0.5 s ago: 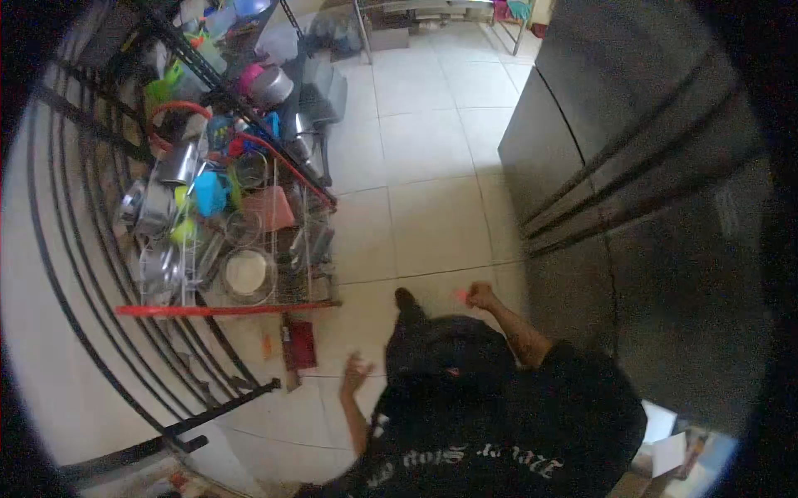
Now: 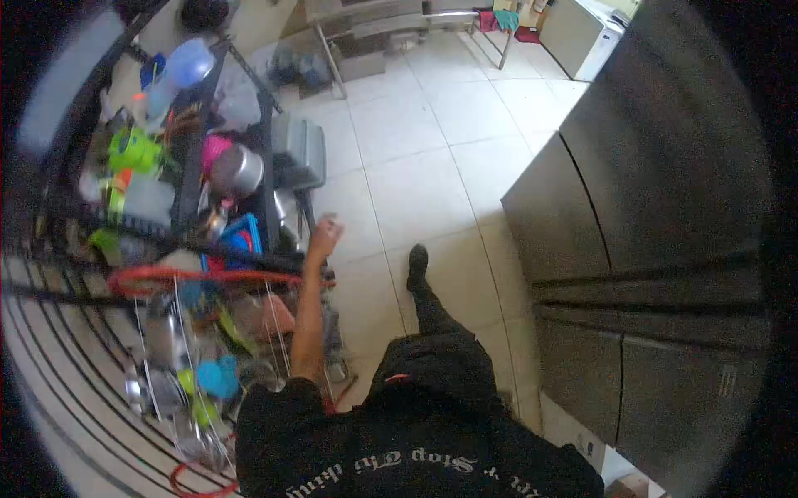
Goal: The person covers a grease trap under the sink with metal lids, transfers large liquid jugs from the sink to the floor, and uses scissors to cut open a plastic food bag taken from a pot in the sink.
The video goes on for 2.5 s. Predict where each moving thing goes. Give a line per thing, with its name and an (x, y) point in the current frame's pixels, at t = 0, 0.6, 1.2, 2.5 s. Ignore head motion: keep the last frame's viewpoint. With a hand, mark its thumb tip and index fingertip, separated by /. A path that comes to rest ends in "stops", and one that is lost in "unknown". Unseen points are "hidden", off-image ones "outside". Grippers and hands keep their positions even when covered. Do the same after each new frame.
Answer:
pink-handled scissors: (484, 260) (456, 98) (442, 57) outside
left hand: (344, 235)/(337, 223) (324, 179)/(327, 185) (346, 2)/(347, 4) outside
right hand: (494, 368)/(498, 370) (454, 101)/(457, 104) (438, 55)/(441, 59) outside

